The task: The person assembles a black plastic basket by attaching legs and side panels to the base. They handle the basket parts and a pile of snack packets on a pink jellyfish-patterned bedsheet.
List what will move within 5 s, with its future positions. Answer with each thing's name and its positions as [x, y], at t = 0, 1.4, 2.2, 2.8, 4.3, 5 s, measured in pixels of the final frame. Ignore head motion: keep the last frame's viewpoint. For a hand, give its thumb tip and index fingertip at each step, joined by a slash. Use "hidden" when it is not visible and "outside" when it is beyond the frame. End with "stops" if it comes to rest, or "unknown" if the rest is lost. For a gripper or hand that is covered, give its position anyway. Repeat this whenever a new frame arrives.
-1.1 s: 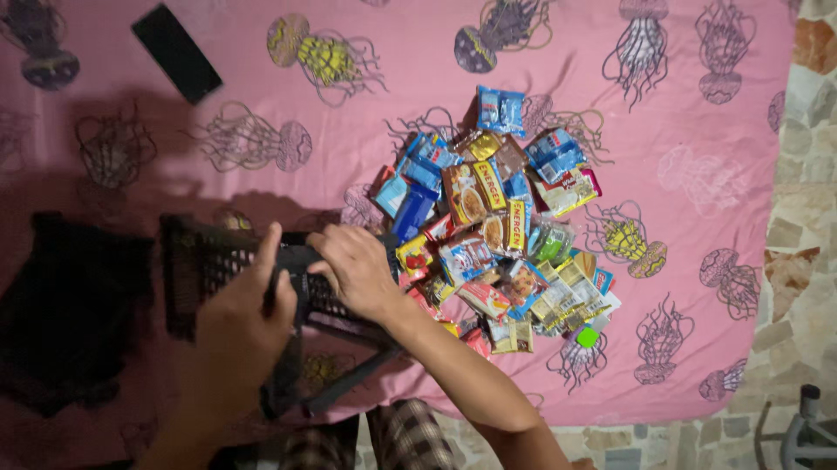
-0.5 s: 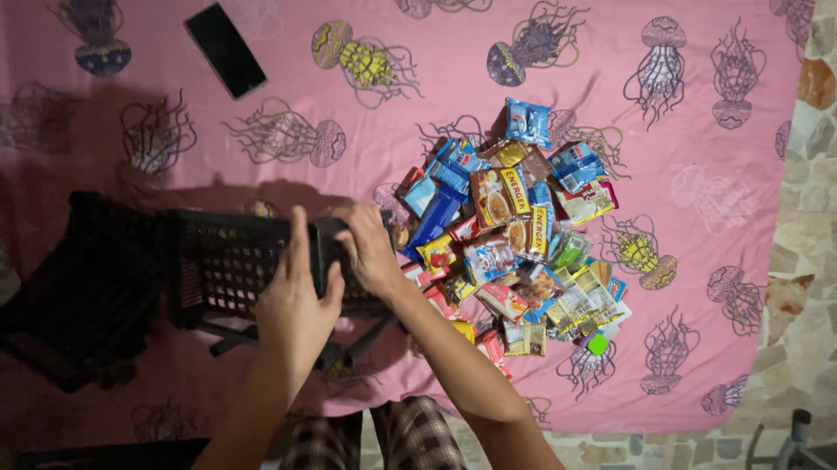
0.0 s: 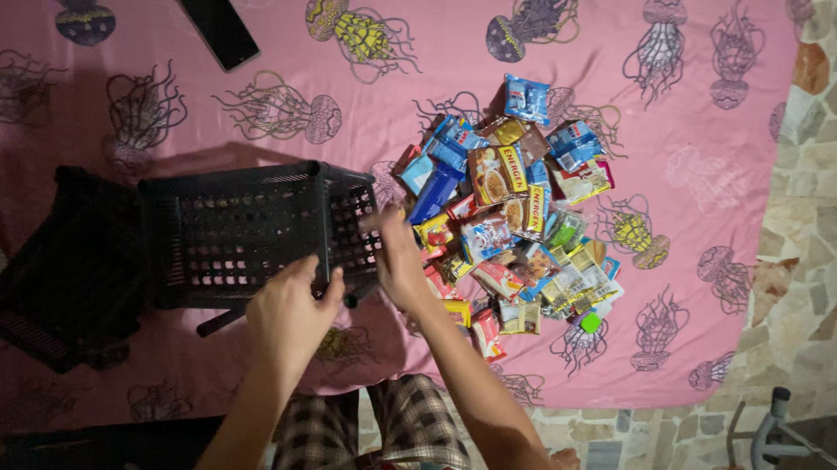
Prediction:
black plastic basket rack with legs: [259, 239] [286, 244] [267, 222] [291, 252] [269, 289] [211, 391]
left hand: [336, 271]/[313, 258] [321, 253]/[320, 238] [311, 257]/[301, 228] [239, 361]/[256, 340] [246, 392]/[248, 369] [219, 433]/[237, 403]
right hand: [383, 252]/[365, 221] [347, 296]/[350, 292] [363, 235]/[364, 227] [392, 281]/[404, 262] [285, 365]/[302, 344] [267, 410]/[286, 402]

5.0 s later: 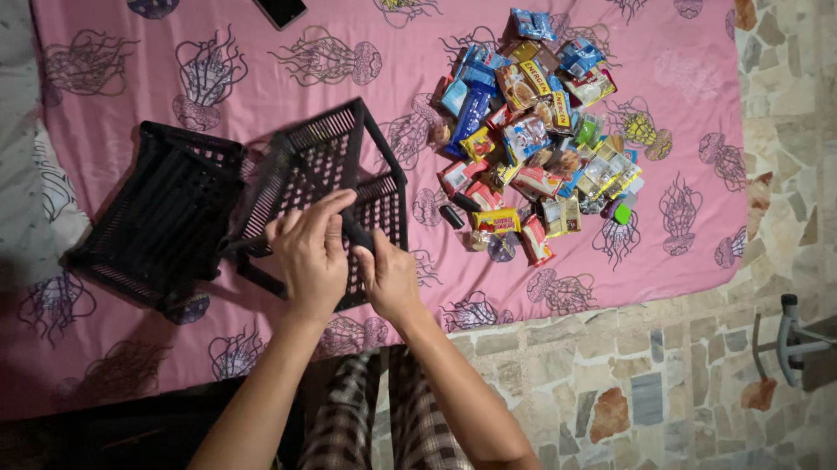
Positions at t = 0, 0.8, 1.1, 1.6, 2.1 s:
black plastic basket rack with legs: [320, 202] [348, 201] [350, 182] [364, 165] [357, 160]
left hand: [339, 212]/[350, 194] [325, 233]/[326, 196] [307, 238]/[315, 204] [321, 197]/[326, 184] [322, 200]/[327, 187]
right hand: [356, 246]/[369, 247] [398, 209]/[399, 212] [416, 161]/[416, 177] [345, 248]/[359, 240] [354, 247]/[369, 240]

